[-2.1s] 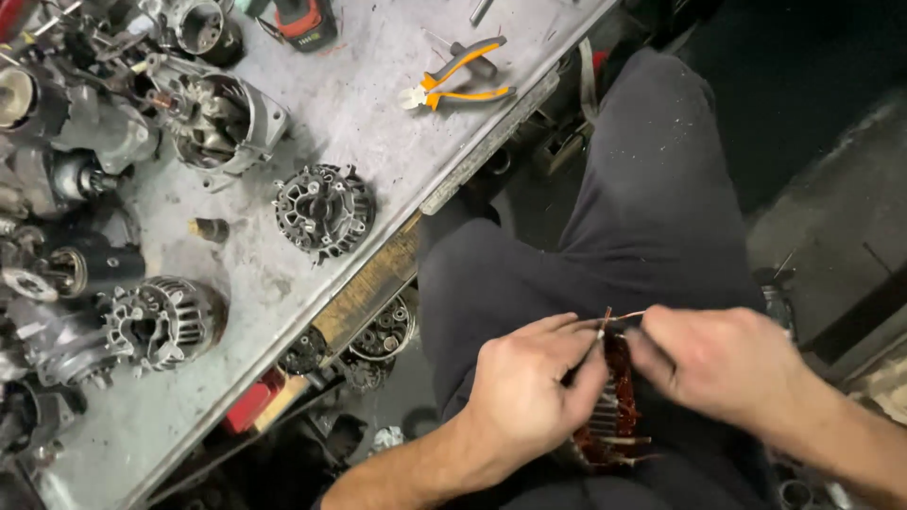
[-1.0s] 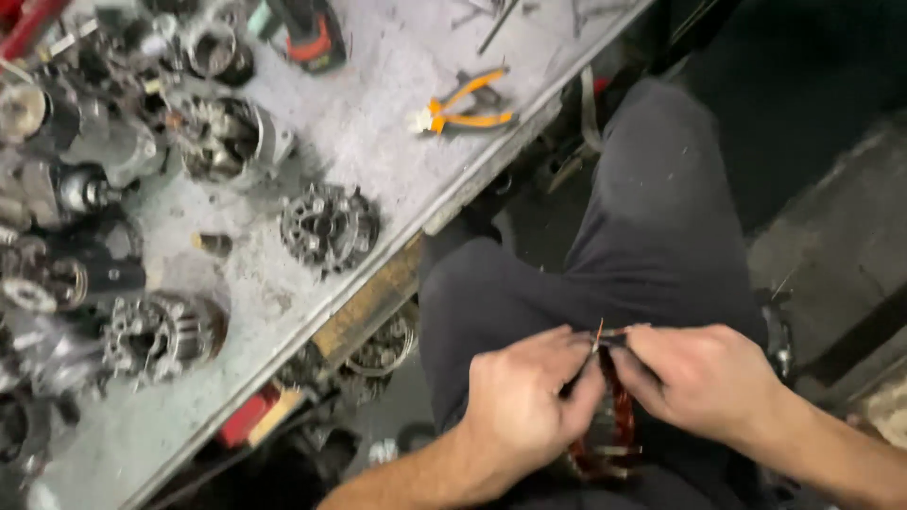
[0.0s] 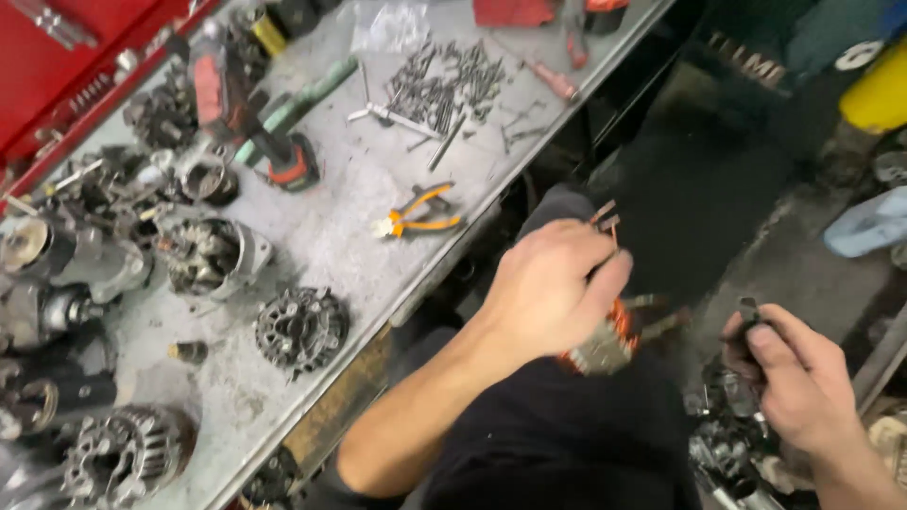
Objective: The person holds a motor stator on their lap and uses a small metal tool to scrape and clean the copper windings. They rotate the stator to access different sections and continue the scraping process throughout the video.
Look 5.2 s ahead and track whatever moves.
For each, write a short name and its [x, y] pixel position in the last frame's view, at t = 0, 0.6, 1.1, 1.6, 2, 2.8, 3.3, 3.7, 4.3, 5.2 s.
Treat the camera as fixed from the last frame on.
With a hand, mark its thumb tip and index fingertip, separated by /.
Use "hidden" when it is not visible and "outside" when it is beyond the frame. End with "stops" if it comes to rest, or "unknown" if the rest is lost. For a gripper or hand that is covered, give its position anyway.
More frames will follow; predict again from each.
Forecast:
copper-wound stator ring: [601, 329] [632, 264] [626, 269] [636, 275] [633, 293] hidden hidden [671, 293] [649, 271] [654, 268]
small metal scraper blade: [750, 315] [678, 273] [650, 297] [711, 215] hidden hidden hidden [697, 221] [684, 217] [665, 212]
left hand: [621, 265]/[597, 276] [658, 210]/[658, 169] [642, 209]/[639, 199] [645, 220]/[647, 204] [652, 227]/[655, 216] [679, 233]/[673, 217] [686, 242]/[678, 222] [682, 245]/[686, 229] [648, 232]/[652, 226] [642, 231]/[645, 219]
right hand: [753, 335]/[733, 339] [674, 286]/[671, 278] [653, 321]/[629, 323] [725, 238]/[727, 232] [696, 211]/[720, 212] [714, 232]/[762, 243] [700, 236]/[747, 245] [687, 247]/[737, 255] [669, 232]/[704, 243] [665, 232]/[701, 239]

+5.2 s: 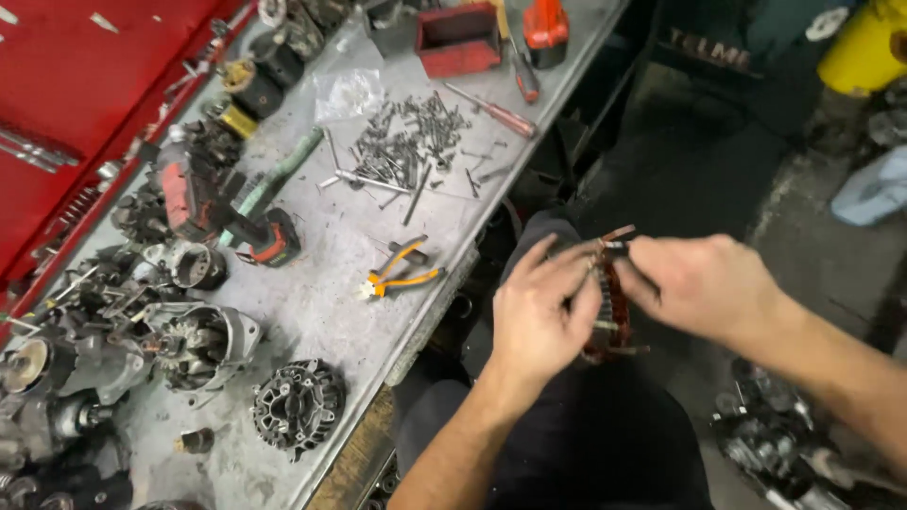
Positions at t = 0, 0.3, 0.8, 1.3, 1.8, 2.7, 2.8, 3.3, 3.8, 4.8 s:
copper-wound stator ring: [607, 309] [599, 310] [567, 298] [529, 288] [530, 295] [550, 324] [556, 328] [537, 288] [527, 293] [526, 292]
small metal scraper blade: [618, 248] [611, 259] [599, 277] [588, 295] [589, 282] [592, 258] [570, 287] [587, 276] [590, 273] [598, 263]
left hand: [590, 274]/[592, 262] [592, 276]/[591, 269] [587, 289]/[584, 276] [567, 308]/[567, 287] [568, 310]/[566, 294] [542, 312]/[545, 293] [547, 312]/[549, 293] [561, 314]/[558, 293] [566, 311]/[563, 291] [579, 316]/[567, 295]
right hand: [621, 268]/[657, 271] [630, 248]/[673, 258] [621, 268]/[670, 277] [597, 292]/[637, 294] [588, 290]/[628, 300] [582, 277]/[625, 287] [574, 296]/[617, 301] [593, 301]/[633, 300] [595, 289]/[636, 294] [603, 292]/[644, 300]

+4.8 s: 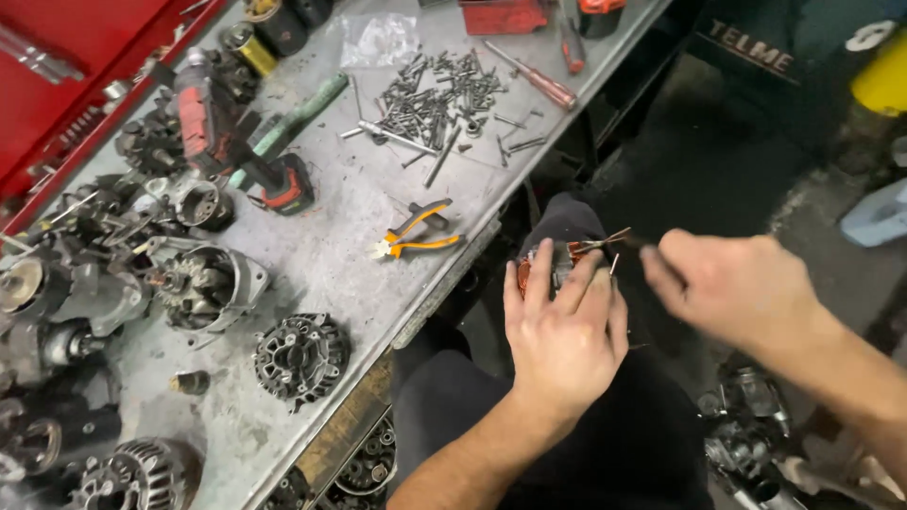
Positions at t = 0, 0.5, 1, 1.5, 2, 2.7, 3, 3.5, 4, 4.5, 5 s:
copper-wound stator ring: [561, 266] [559, 271] [565, 269] [574, 305] [562, 304] outside outside outside outside outside outside
small metal scraper blade: [636, 242] [635, 244] [639, 247] [643, 251] [647, 254] [625, 432] [634, 440] [676, 423] [705, 483] [698, 464] [706, 452]
left hand: [617, 294]/[605, 272] [619, 295]/[608, 271] [617, 290]/[604, 270] [581, 284]/[577, 267] [558, 290]/[553, 268] [591, 464]/[610, 439] [568, 434]/[607, 422] [569, 440]/[587, 417] [576, 440]/[598, 416] [590, 437]/[605, 424] [595, 466]/[609, 440]
right hand: [639, 273]/[681, 284] [638, 273]/[677, 288] [640, 267]/[675, 281] [609, 254]/[645, 268] [652, 260]/[669, 278] [636, 428]/[603, 429] [645, 451]/[615, 429] [659, 451]/[644, 430] [671, 480]/[660, 437] [679, 460]/[659, 430] outside/[652, 436]

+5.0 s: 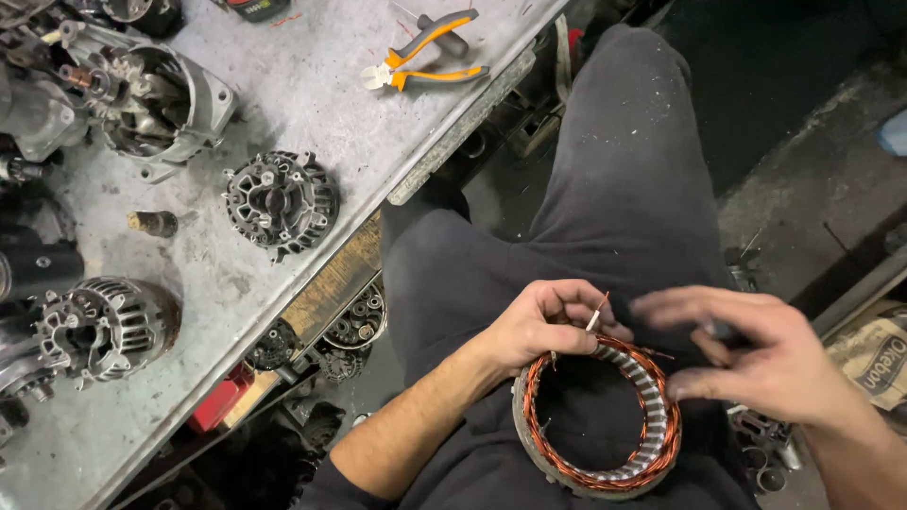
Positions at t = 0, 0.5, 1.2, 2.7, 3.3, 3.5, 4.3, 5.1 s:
copper-wound stator ring: [597, 415] [608, 423] [605, 438] [628, 465] [597, 461] [597, 460] [601, 461] [617, 458]
small metal scraper blade: [716, 330] [658, 305] hidden [628, 372] [630, 339] hidden hidden hidden
left hand: [588, 341]/[607, 317] [605, 329]/[629, 329] [602, 359]/[624, 356] [606, 396]/[603, 396] [591, 382]/[615, 388] [590, 384]/[611, 391] [590, 380]/[611, 385] [595, 394]/[600, 390]
right hand: [675, 389]/[657, 313] [676, 336]/[658, 304] [645, 338]/[688, 336] [648, 383]/[693, 384] [647, 370]/[684, 358] [653, 356]/[680, 351] [635, 359]/[668, 345] [638, 370]/[679, 357]

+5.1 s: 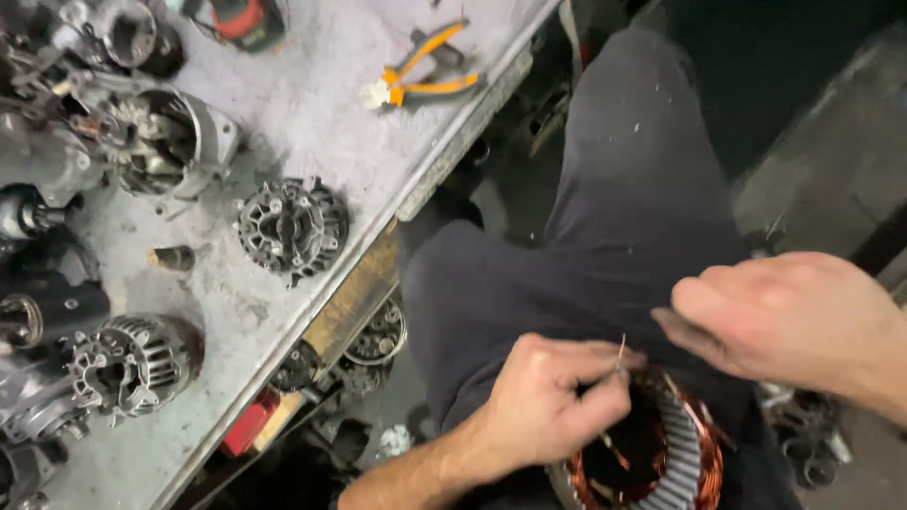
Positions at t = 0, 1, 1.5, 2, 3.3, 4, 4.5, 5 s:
copper-wound stator ring: [652, 448] [662, 466] [664, 467] [664, 456] [648, 448] [661, 444] [666, 439] [682, 440]
small metal scraper blade: hidden hidden [652, 369] hidden [642, 301] hidden hidden hidden
left hand: [624, 383]/[629, 379] [630, 417]/[630, 396] [630, 405]/[622, 400] [627, 399]/[618, 403] [619, 372]/[643, 376] [621, 388]/[636, 371] [618, 392]/[628, 376] [629, 400]/[646, 382]
right hand: [669, 355]/[712, 339] [680, 397]/[730, 384] [679, 364]/[734, 355] [679, 362]/[733, 349] [652, 346]/[687, 325] [657, 334]/[702, 321] [648, 346]/[690, 332] [653, 356]/[697, 342]

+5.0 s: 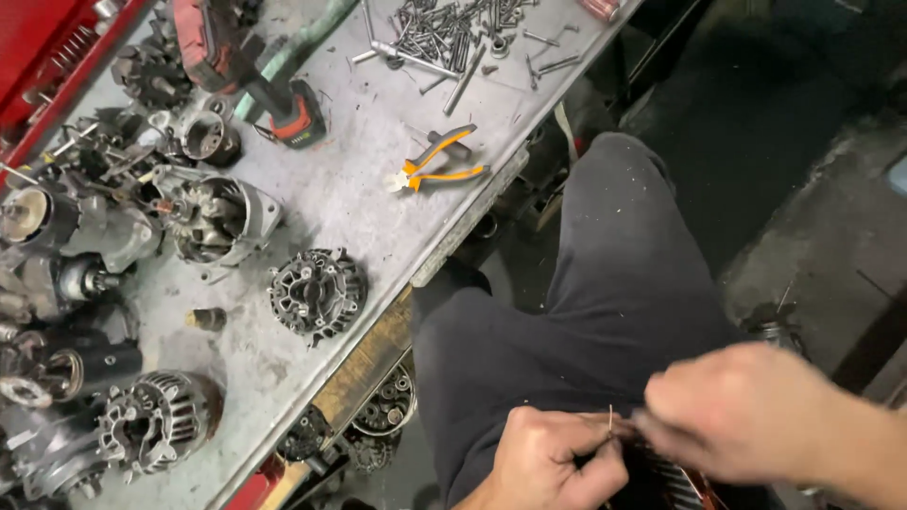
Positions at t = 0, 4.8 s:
copper-wound stator ring: [666, 484] [619, 214]
left hand: [617, 445]/[632, 428] [587, 147]/[610, 144]

